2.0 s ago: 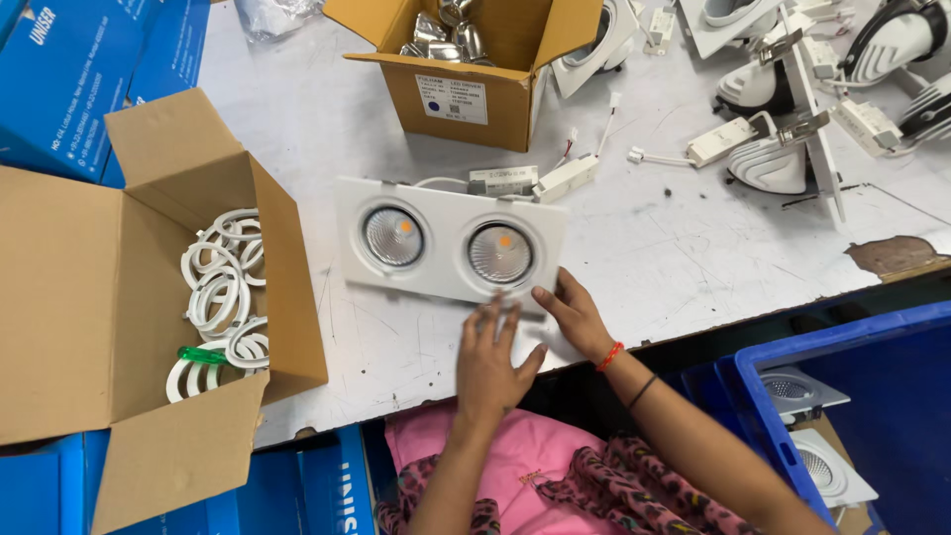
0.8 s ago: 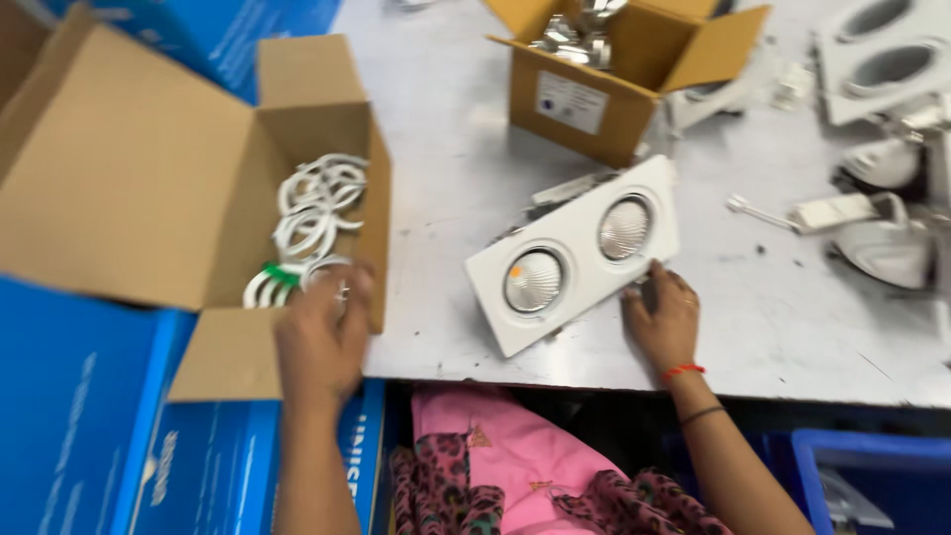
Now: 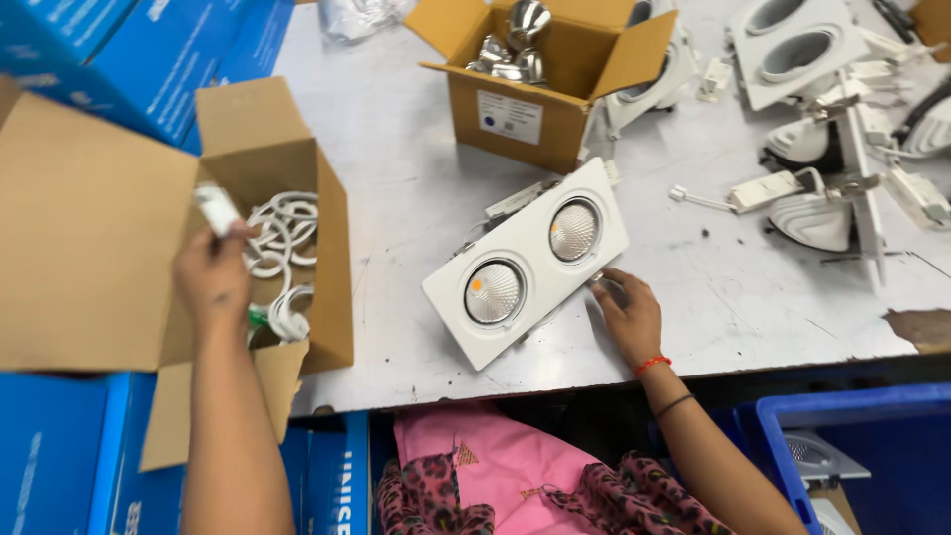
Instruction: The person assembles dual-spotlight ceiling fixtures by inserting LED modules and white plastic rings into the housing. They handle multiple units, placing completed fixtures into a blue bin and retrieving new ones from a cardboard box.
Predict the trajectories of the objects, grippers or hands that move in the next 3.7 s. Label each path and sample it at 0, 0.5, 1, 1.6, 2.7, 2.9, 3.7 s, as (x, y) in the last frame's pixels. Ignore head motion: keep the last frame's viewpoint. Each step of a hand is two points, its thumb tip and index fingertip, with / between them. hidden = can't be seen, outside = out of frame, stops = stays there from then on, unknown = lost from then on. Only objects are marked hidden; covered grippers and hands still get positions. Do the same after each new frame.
white dual-spotlight fixture: (529, 263) (529, 263) (529, 263) (534, 276) (451, 253) (440, 244) (452, 252)
white plastic ring: (217, 208) (613, 330) (767, 250) stops
white plastic ring: (221, 214) (621, 340) (742, 303) (735, 328) (701, 295) (645, 340) (680, 299)
left hand: (242, 226)/(244, 228) (577, 335)/(595, 335) (582, 338)/(577, 317) (459, 306)/(430, 278) (372, 184)/(368, 192) (360, 178)/(343, 171) (443, 234)/(386, 190)
right hand: (597, 290)/(606, 273) (643, 336)/(639, 325) (750, 330)/(754, 323) (740, 368)/(749, 350) (724, 330)/(717, 324) (659, 358)/(667, 349) (679, 313)/(688, 303)

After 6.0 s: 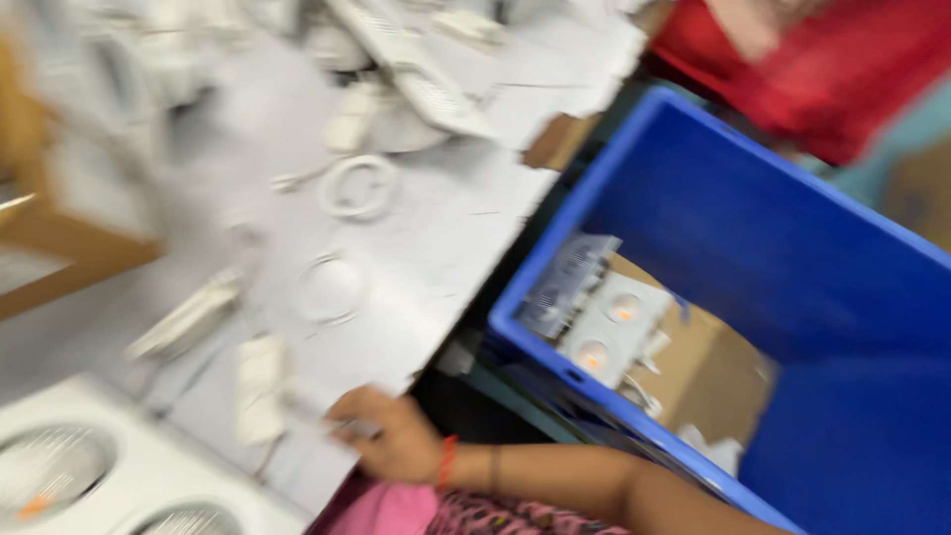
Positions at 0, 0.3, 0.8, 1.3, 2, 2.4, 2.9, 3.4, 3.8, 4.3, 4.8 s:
white dual-spotlight fixture: hidden (169, 465) (200, 454) (166, 485) (198, 453) (210, 427) (198, 432) (197, 432) (187, 447) (196, 452) (203, 446)
white plastic ring: (319, 416) (282, 434) (248, 517) (234, 526) (234, 522) (238, 514) (223, 517) (247, 486) (244, 495) (252, 505) (230, 516)
right hand: (337, 438)/(329, 419) (323, 459)/(310, 447) (310, 527)/(282, 534) outside/(268, 532) (305, 524)/outside (316, 517)/outside (302, 514)/outside outside/(94, 466) (335, 409)/(226, 327) (342, 388)/(241, 284) (356, 364)/(326, 329)

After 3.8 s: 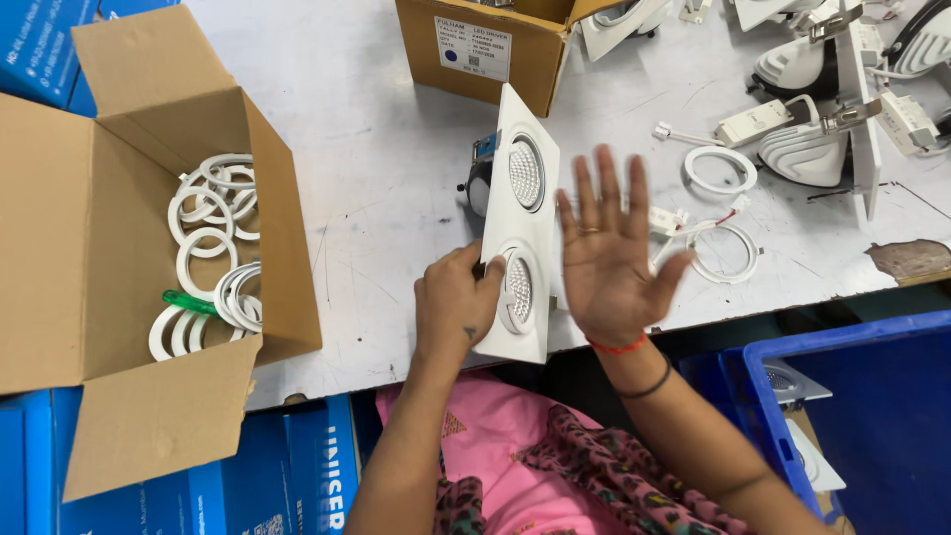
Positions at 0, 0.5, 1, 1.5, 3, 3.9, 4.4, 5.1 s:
white dual-spotlight fixture: (519, 230) (523, 237) (513, 240) (477, 236) (550, 331) (562, 328) (556, 327) (558, 338)
white plastic ring: (516, 290) (521, 299) (489, 296) (450, 291) (546, 394) (557, 391) (554, 393) (553, 409)
white plastic ring: (722, 253) (722, 253) (722, 253) (716, 259) (585, 242) (606, 243) (564, 254) (571, 264)
left hand: (498, 260)/(492, 249) (501, 268)/(495, 252) (476, 262)/(470, 238) (505, 163)/(470, 125) (530, 245)/(508, 222) (537, 245)/(515, 223) (528, 246)/(511, 227) (524, 269)/(518, 239)
right hand: (723, 266)/(672, 168) (739, 257)/(699, 150) (658, 272)/(647, 236) (706, 275)/(705, 260) (594, 258)/(593, 242) (594, 225)/(569, 222) (564, 289)/(562, 252) (609, 316)/(581, 293)

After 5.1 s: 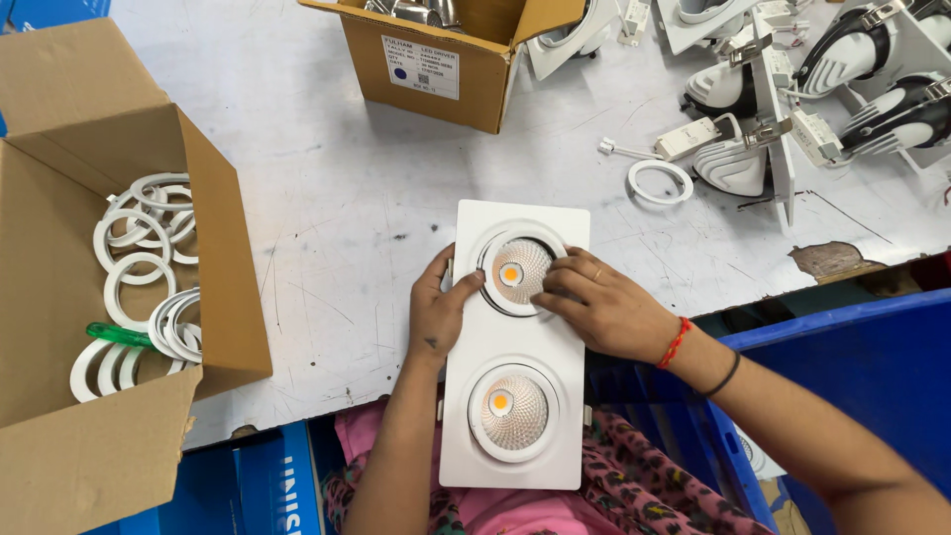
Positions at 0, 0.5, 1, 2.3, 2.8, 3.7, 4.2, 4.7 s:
white dual-spotlight fixture: (516, 342) (541, 347) (537, 344) (485, 338) (481, 356) (385, 87) (425, 271) (458, 320)
white plastic ring: (514, 412) (543, 413) (542, 410) (484, 404) (501, 424) (381, 222) (432, 345) (465, 388)
white plastic ring: (525, 269) (542, 276) (541, 274) (500, 247) (592, 232) stops
left hand: (479, 275)/(473, 246) (493, 280)/(486, 250) (491, 277)/(480, 247) (445, 254)/(436, 230) (419, 291)/(413, 267) unknown
right hand: (563, 317)/(535, 296) (546, 330)/(533, 302) (567, 324)/(542, 303) (520, 288)/(517, 266) (581, 265)/(592, 242) (470, 215)/(476, 152) (511, 297)/(536, 240) (479, 272)/(462, 233)

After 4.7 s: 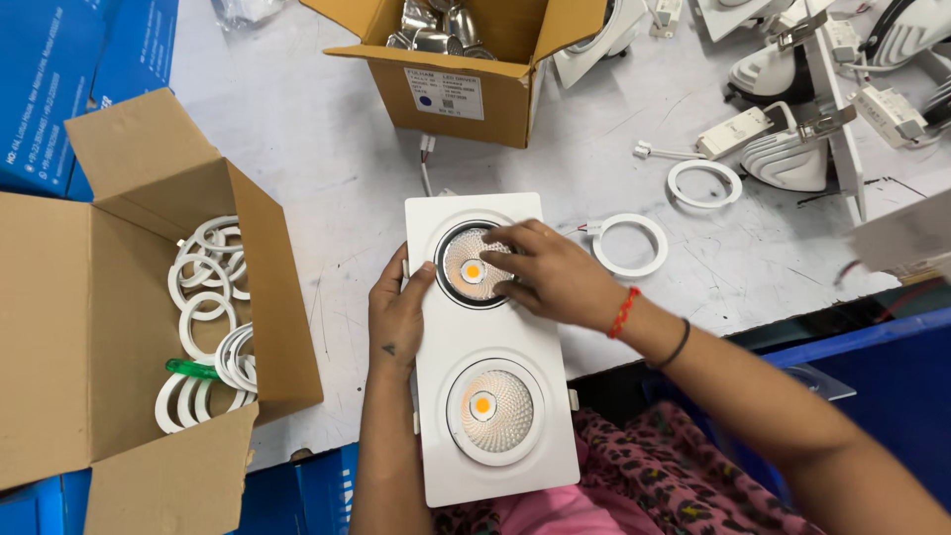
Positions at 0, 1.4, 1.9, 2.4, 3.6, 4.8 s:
white dual-spotlight fixture: (486, 342) (506, 340) (504, 341) (473, 358) (488, 385) (492, 322)
white plastic ring: (495, 412) (523, 406) (520, 410) (485, 421) (506, 454) (504, 384)
white plastic ring: (630, 247) (630, 247) (630, 247) (597, 227) (476, 313) (472, 254)
left hand: (431, 264)/(426, 238) (444, 265)/(429, 240) (445, 265)/(431, 239) (424, 284)/(412, 259) (417, 312)/(415, 293) (422, 225)/(435, 225)
right hand: (502, 296)/(481, 258) (510, 298)/(458, 253) (487, 299)/(461, 245) (579, 249)/(583, 225) (485, 367)/(460, 340) (481, 283)/(461, 246)

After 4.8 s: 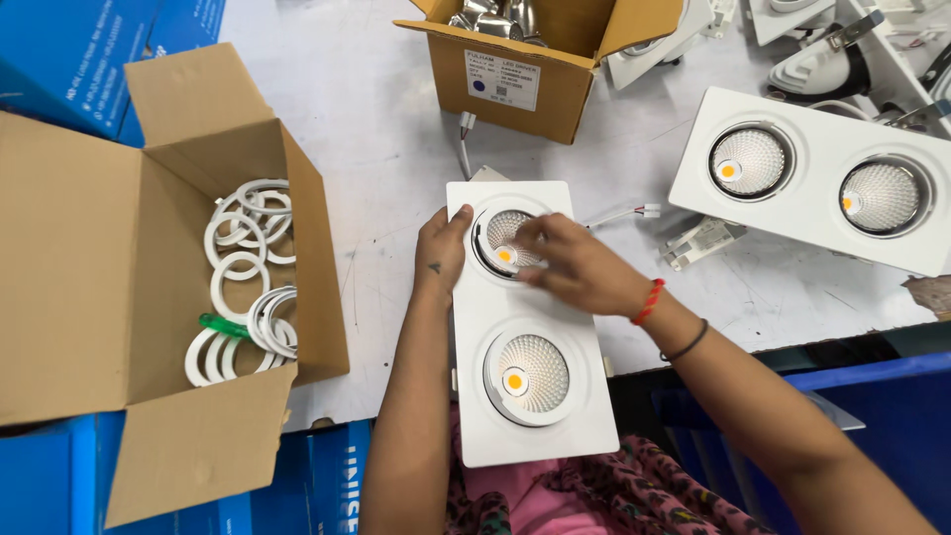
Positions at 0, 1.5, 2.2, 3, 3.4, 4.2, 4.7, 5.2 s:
white dual-spotlight fixture: (525, 312) (536, 318) (558, 320) (572, 312) (569, 315) (591, 340) (512, 317) (824, 379)
white plastic ring: (532, 374) (551, 383) (576, 384) (584, 378) (569, 380) (601, 408) (525, 382) outside
white plastic ring: (516, 241) (518, 244) (531, 244) (573, 239) (582, 242) (606, 262) (534, 250) (880, 248)
left hand: (465, 207)/(476, 210) (469, 214)/(484, 217) (484, 215)/(492, 213) (542, 228)/(525, 201) (548, 228)/(537, 200) (555, 257)/(548, 227) (458, 257)/(466, 237) (590, 256)/(598, 239)
right hand: (529, 269)/(512, 229) (557, 231)/(538, 169) (504, 195)/(483, 130) (580, 284)/(594, 237) (596, 287)/(612, 238) (663, 208)/(640, 137) (572, 340)/(558, 336) outside/(933, 450)

